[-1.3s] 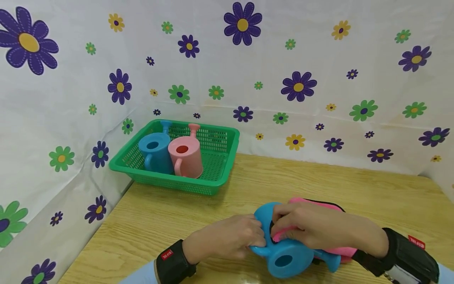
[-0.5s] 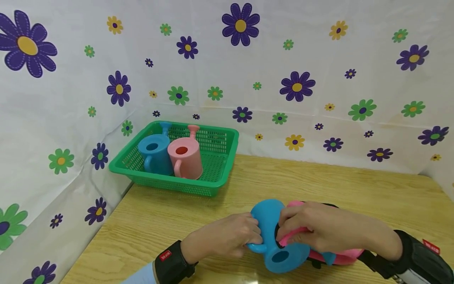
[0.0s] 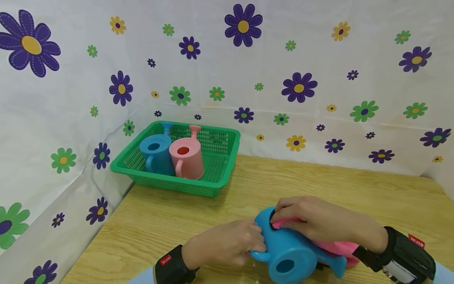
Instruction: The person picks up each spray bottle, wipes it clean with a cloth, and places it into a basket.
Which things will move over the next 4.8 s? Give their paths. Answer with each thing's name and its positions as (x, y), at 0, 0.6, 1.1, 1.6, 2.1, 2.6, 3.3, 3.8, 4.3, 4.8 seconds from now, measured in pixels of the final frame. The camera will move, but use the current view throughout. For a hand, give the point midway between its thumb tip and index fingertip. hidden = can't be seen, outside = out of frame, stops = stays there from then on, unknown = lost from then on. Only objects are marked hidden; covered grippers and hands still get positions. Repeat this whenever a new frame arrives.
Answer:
blue plastic watering can: (285, 245) (285, 248) (285, 247) (281, 242) (278, 238) (275, 232) (282, 245) (283, 245) (279, 236) (275, 232)
pink cloth with black trim: (328, 243) (328, 241) (328, 241) (327, 243) (327, 240) (323, 235) (326, 240) (327, 239) (329, 241) (325, 238)
left hand: (242, 243) (248, 259) (247, 260) (246, 257) (248, 251) (248, 249) (249, 261) (249, 262) (247, 252) (245, 250)
right hand: (268, 222) (265, 213) (263, 212) (271, 224) (277, 237) (275, 236) (269, 213) (270, 210) (273, 221) (275, 233)

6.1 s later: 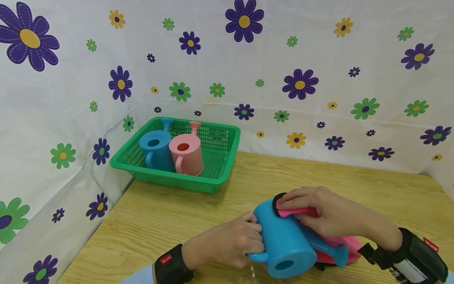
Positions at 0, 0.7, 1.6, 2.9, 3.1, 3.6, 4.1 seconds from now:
right hand: (276, 210) (277, 204) (291, 224) (298, 232) (298, 230) (291, 218) (288, 204)

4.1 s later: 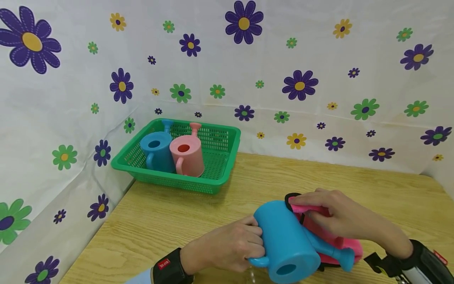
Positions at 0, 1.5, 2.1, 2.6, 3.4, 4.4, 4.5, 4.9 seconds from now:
blue plastic watering can: (286, 241) (278, 231) (279, 233) (279, 235) (271, 228) (266, 225) (267, 226) (269, 227)
left hand: (245, 249) (240, 240) (240, 241) (239, 243) (232, 237) (230, 233) (231, 234) (233, 236)
right hand: (288, 205) (304, 227) (302, 227) (298, 225) (316, 228) (308, 231) (306, 232) (302, 233)

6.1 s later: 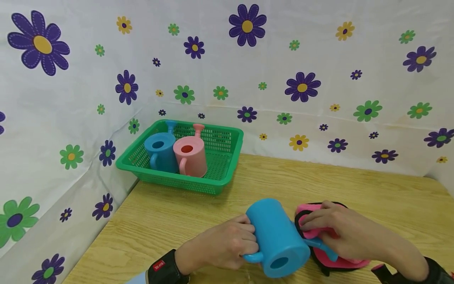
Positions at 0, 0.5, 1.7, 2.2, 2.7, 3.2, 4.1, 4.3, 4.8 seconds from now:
blue plastic watering can: (277, 237) (272, 232) hidden (210, 148) (212, 146) (216, 157) stops
pink cloth with black trim: (331, 237) (335, 239) (339, 238) (337, 239) (335, 239) (335, 239) (332, 237) (334, 236) (359, 224)
right hand: (297, 229) (312, 233) (329, 224) (326, 225) (323, 228) (324, 230) (313, 245) (316, 236) (332, 226)

